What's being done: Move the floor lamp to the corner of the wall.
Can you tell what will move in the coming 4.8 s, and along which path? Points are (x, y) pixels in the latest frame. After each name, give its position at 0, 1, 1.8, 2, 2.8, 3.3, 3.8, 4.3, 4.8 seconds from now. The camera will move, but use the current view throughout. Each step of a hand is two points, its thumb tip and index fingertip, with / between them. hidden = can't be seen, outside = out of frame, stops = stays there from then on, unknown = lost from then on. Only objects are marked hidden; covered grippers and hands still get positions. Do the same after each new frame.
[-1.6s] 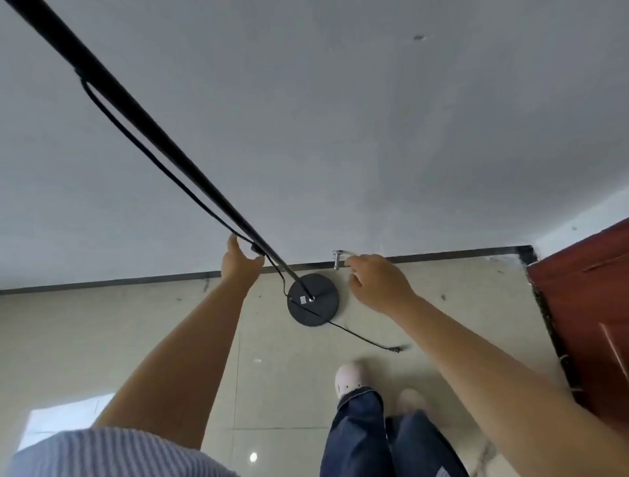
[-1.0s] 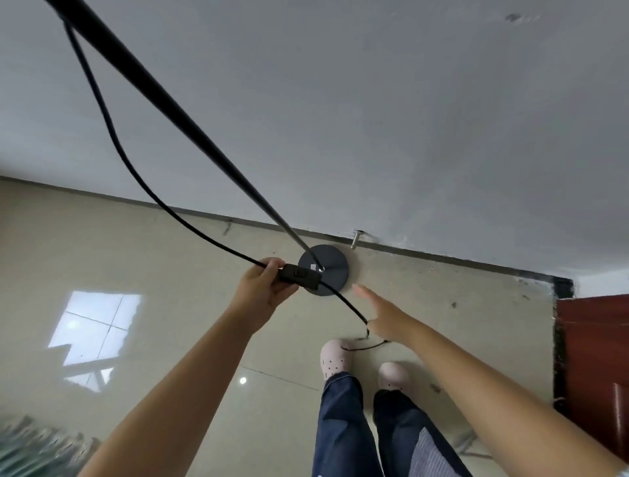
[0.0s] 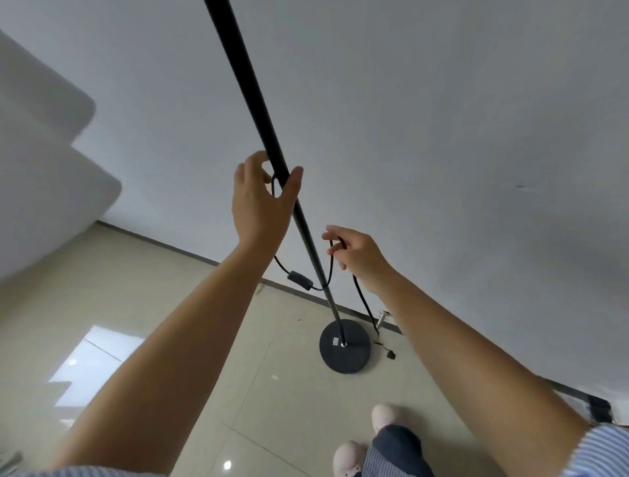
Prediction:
black floor lamp: (293, 202) outside outside outside outside outside outside outside outside
black power cord with inline switch: (316, 288) (114, 304) outside outside outside outside outside outside outside
left hand: (294, 167)/(273, 160) outside outside outside outside outside outside outside outside
right hand: (339, 255)/(324, 231) (68, 271)/(74, 273) outside outside outside outside outside outside outside

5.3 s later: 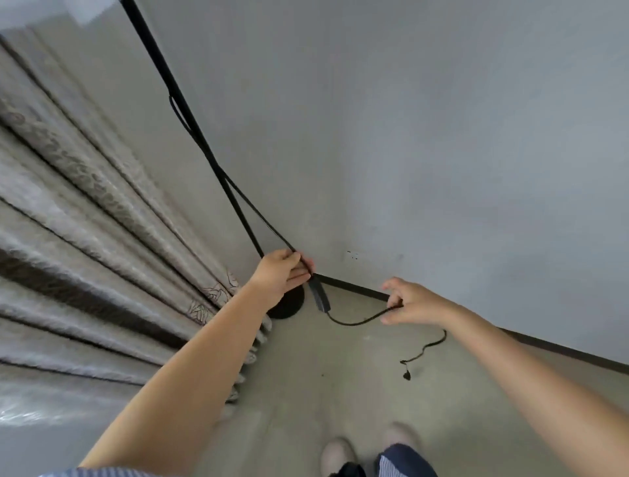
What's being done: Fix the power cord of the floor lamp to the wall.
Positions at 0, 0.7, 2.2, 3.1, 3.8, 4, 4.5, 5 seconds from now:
black power cord with inline switch: (339, 322) (370, 291) (311, 224) (308, 226) (324, 236) (332, 243) (369, 240) (374, 233)
left hand: (297, 257)/(305, 258) (343, 279)/(332, 269) (291, 234)/(299, 232) (296, 225)/(296, 233) (305, 235)/(311, 236) (317, 245)/(320, 245) (368, 235)/(367, 233) (359, 231)/(364, 230)
right hand: (380, 320)/(374, 294) (418, 312)/(415, 328) (324, 223)/(325, 227) (323, 223)/(322, 224) (341, 253)/(336, 250) (353, 259)/(348, 262) (387, 245)/(387, 244) (391, 234)/(388, 231)

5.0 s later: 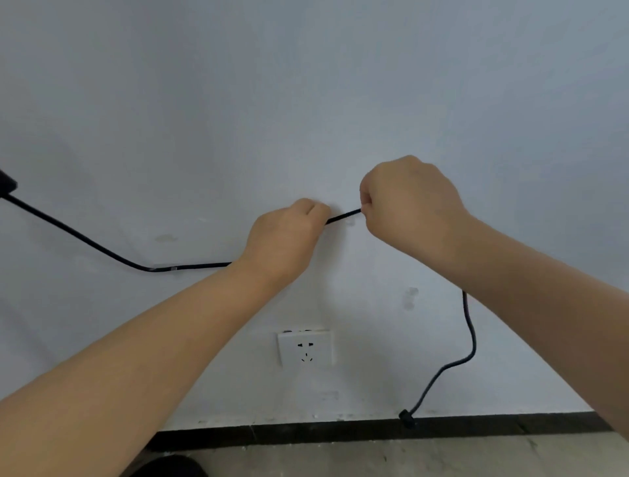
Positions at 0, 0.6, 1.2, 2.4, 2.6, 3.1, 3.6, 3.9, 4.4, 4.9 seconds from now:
black power cord with inline switch: (334, 219) (373, 224) (367, 248) (370, 217) (400, 257) (388, 330) (385, 338) (398, 331) (400, 331) (404, 325)
left hand: (294, 239)/(307, 228) (323, 242)/(340, 240) (372, 306)/(382, 313) (283, 341)/(293, 345) (250, 382)/(258, 383) (272, 432)/(273, 406) (293, 448)/outside (285, 419)/(282, 431) (299, 413)/(300, 419) (301, 419)/(307, 415)
right hand: (383, 191)/(370, 195) (400, 226)/(398, 230) (431, 328)/(424, 329) (390, 347)/(384, 345) (364, 361)/(359, 371) (331, 379)/(328, 387) (342, 385)/(352, 408) (358, 415)/(348, 419) (350, 384)/(351, 398) (365, 395)/(363, 410)

